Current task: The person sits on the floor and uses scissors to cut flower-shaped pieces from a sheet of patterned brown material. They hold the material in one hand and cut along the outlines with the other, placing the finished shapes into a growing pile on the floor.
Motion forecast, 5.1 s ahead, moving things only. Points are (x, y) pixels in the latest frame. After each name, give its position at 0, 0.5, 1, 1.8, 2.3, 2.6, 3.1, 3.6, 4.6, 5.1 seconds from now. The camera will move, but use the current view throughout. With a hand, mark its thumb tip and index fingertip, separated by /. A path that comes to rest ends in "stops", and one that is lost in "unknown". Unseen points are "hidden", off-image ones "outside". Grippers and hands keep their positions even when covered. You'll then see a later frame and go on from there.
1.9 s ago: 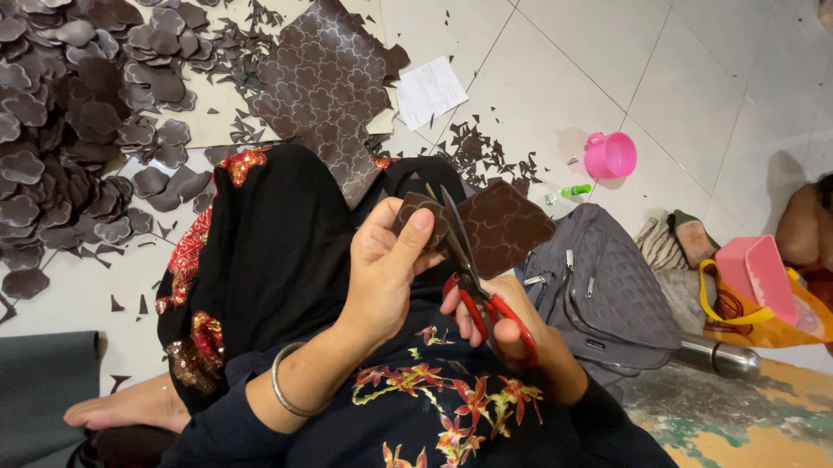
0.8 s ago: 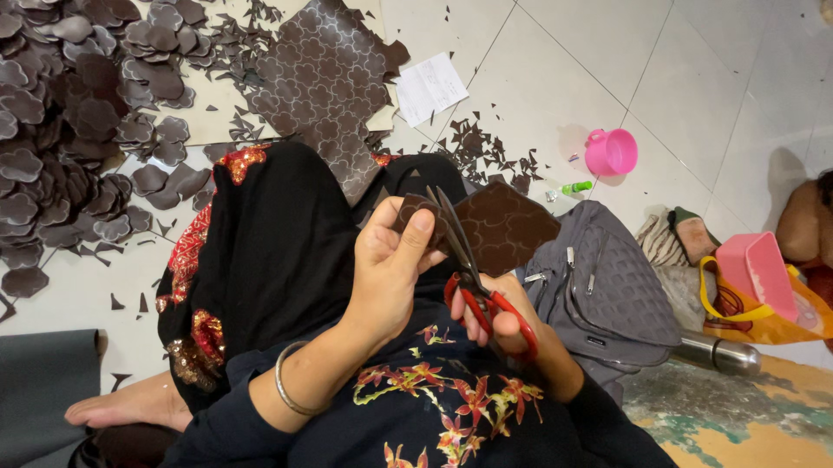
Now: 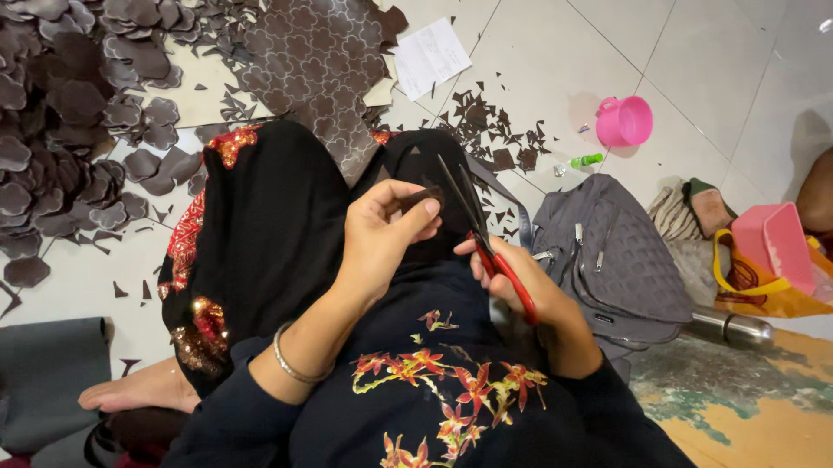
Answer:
red-handled scissors: (483, 244) (489, 259) (489, 263) (492, 253) (488, 251) (487, 260) (480, 262) (485, 256) (483, 260) (482, 233)
small brown flower-patterned sheet: (433, 198) (394, 192) stops
brown flower cutout: (419, 200) (439, 219) (442, 224) (436, 224) (432, 221) (435, 226) (434, 227) (433, 225) (429, 224) (391, 173)
left hand: (430, 205)/(427, 197) (450, 223)/(449, 223) (454, 227)/(450, 229) (451, 230)/(451, 220) (441, 226)/(448, 217) (443, 235)/(443, 224) (442, 236)/(441, 227) (439, 230)/(440, 225) (436, 229)/(437, 224) (389, 172)/(382, 156)
right hand: (499, 285)/(461, 252) (518, 311)/(460, 259) (512, 307)/(463, 274) (513, 298)/(482, 277) (507, 312)/(466, 256) (513, 326)/(464, 265) (496, 315)/(463, 281) (526, 306)/(466, 272) (517, 310)/(486, 293) (473, 257)/(473, 250)

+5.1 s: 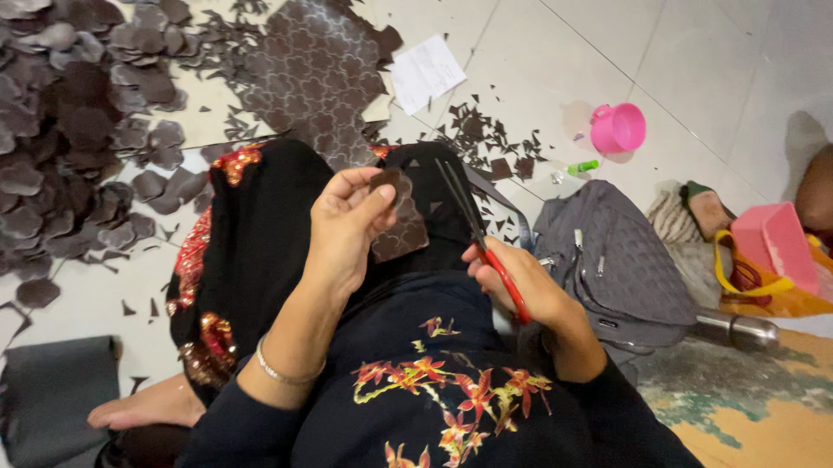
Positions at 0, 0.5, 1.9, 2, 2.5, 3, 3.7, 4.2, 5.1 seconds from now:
red-handled scissors: (482, 242) (461, 255) (457, 257) (460, 256) (475, 243) (533, 204) (568, 211) (554, 225) (472, 287)
small brown flower-patterned sheet: (402, 234) (402, 234) (402, 234) (402, 234) (410, 238) (449, 224) (459, 211) (432, 201) (428, 196)
brown flower cutout: (391, 186) (354, 159) hidden hidden hidden hidden hidden hidden hidden
left hand: (388, 185)/(381, 170) (348, 169)/(343, 141) (319, 161)/(314, 131) (380, 196)/(367, 146) (395, 220)/(398, 195) (432, 217)/(421, 201) (451, 247)/(454, 208) (430, 230)/(436, 219) (440, 233)/(426, 196)
right hand: (473, 266)/(473, 258) (452, 279)/(462, 270) (448, 280)/(461, 270) (453, 278)/(461, 271) (465, 256)/(461, 261) (486, 234)/(490, 213) (499, 230)/(516, 208) (498, 256)/(501, 230) (488, 341)/(440, 264)

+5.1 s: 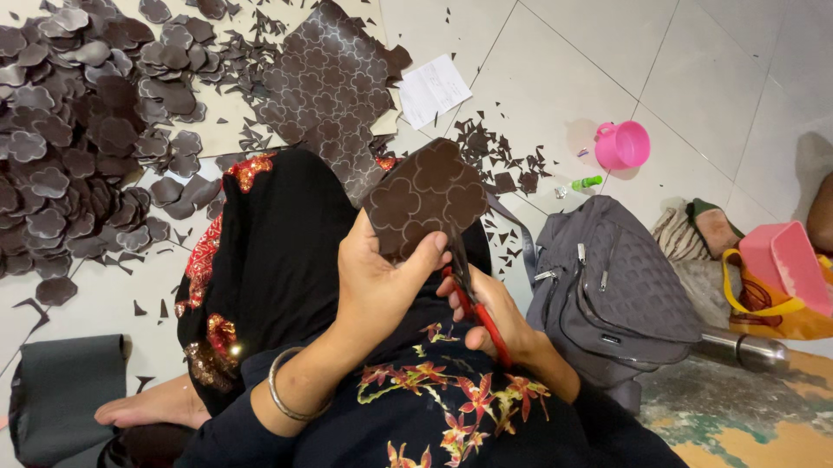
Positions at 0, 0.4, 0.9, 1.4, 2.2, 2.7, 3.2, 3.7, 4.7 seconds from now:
red-handled scissors: (469, 291) (470, 290) (472, 288) (472, 288) (469, 290) (530, 294) (518, 294) (518, 296) (510, 302)
small brown flower-patterned sheet: (424, 199) (430, 203) (430, 205) (431, 205) (414, 194) (415, 193) (441, 202) (459, 213) (473, 221)
left hand: (437, 236)/(424, 200) (442, 240)/(429, 206) (442, 240)/(432, 213) (442, 240)/(432, 210) (421, 223)/(411, 188) (418, 220)/(414, 185) (437, 234)/(427, 176) (450, 252)/(439, 176) (454, 248)/(451, 183)
right hand: (481, 342)/(440, 270) (489, 340)/(450, 294) (495, 339)/(465, 308) (493, 340)/(471, 311) (500, 335)/(456, 305) (571, 346)/(514, 311) (556, 343)/(511, 318) (555, 341)/(512, 323) (544, 357)/(523, 326)

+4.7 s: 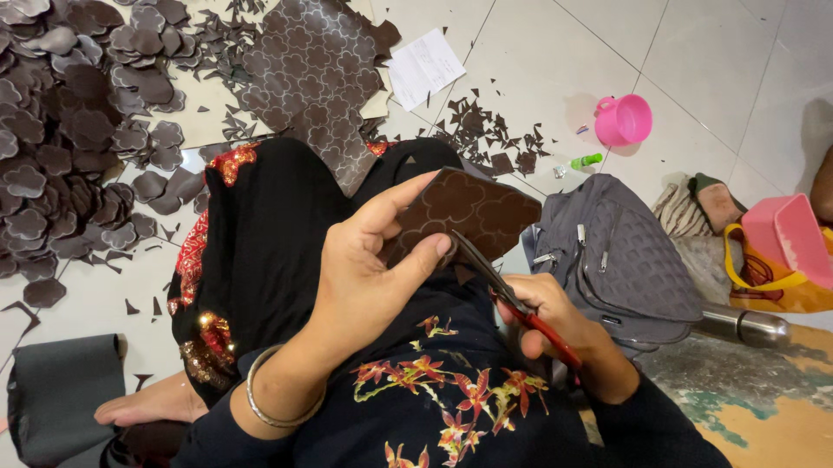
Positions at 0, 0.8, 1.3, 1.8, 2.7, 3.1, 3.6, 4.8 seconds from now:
left hand: (445, 245)/(441, 175) (453, 246)/(446, 171) (456, 245)/(447, 162) (453, 235)/(442, 163) (449, 238)/(429, 158) (450, 238)/(426, 155) (450, 238)/(425, 155) (451, 245)/(424, 140)
right hand: (543, 352)/(521, 317) (558, 343)/(509, 323) (552, 347)/(523, 323) (537, 346)/(512, 316) (531, 346)/(510, 321) (526, 346)/(510, 321) (526, 341)/(499, 319) (550, 335)/(513, 312)

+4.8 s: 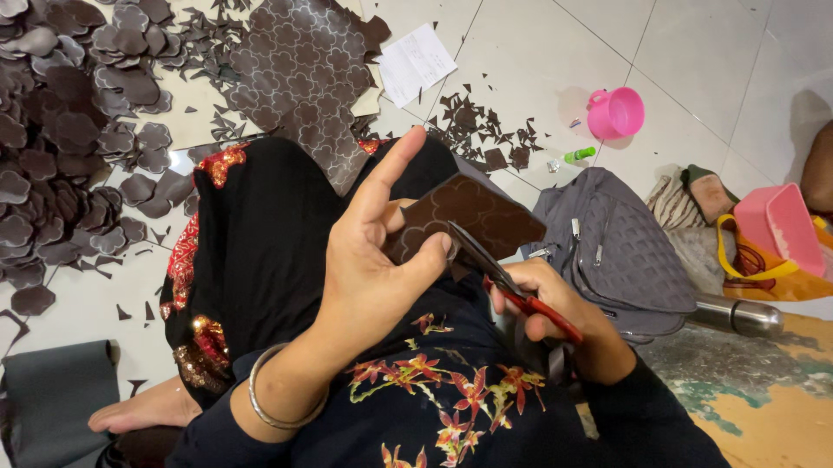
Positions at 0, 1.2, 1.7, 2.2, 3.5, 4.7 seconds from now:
red-handled scissors: (505, 282) (501, 286) (504, 287) (505, 291) (484, 280) (475, 284)
small brown flower-patterned sheet: (469, 222) (467, 219) (478, 233) (471, 240) (476, 231) (474, 239)
left hand: (444, 245)/(414, 139) (440, 236)/(443, 190) (451, 251)/(465, 204) (450, 259)/(475, 212) (451, 224)/(415, 159) (443, 239)/(397, 136)
right hand: (546, 333)/(508, 309) (529, 336)/(498, 320) (526, 338)/(495, 319) (532, 336)/(503, 320) (490, 326)/(476, 306) (471, 329)/(457, 304)

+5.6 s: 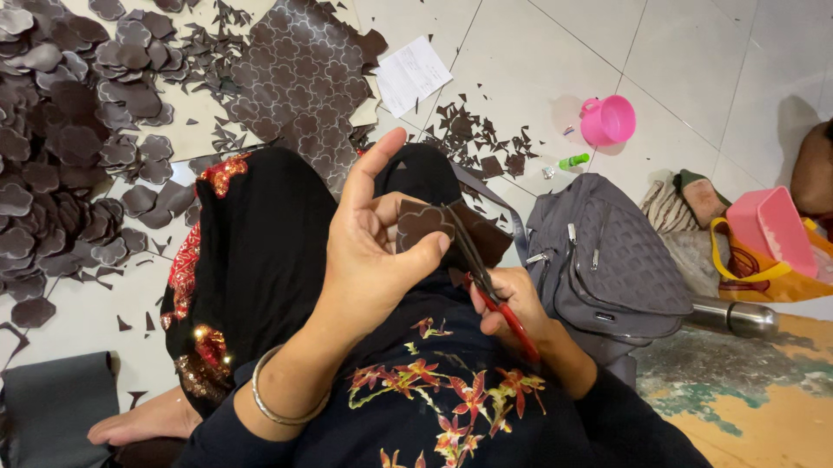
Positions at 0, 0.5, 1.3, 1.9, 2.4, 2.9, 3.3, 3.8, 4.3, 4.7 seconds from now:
red-handled scissors: (483, 281) (484, 278) (484, 278) (477, 271) (472, 267) (494, 215) (505, 180) (497, 183) (446, 246) (442, 247)
small brown flower-patterned sheet: (476, 238) (478, 235) (477, 226) (480, 232) (479, 231) (417, 209) (370, 192) (370, 192) hidden hidden
brown flower cutout: (422, 226) (426, 220) (425, 213) (430, 218) (428, 217) (439, 209) (438, 221) (429, 223) (403, 213) (399, 216)
left hand: (443, 240)/(397, 138) (447, 232)/(402, 126) (445, 226)/(401, 111) (447, 228)/(406, 122) (449, 224)/(412, 135) (433, 206)/(418, 194) (436, 224)/(436, 200) (436, 228)/(434, 198) (415, 215)/(404, 188) (411, 218)/(398, 191)
right hand: (495, 335)/(487, 308) (495, 331)/(482, 303) (505, 327)/(480, 308) (504, 319)/(467, 301) (496, 309)/(472, 304) (450, 260)/(460, 240) (461, 214)/(461, 207) (465, 220)/(456, 209) (457, 310)/(422, 253) (467, 306)/(416, 261)

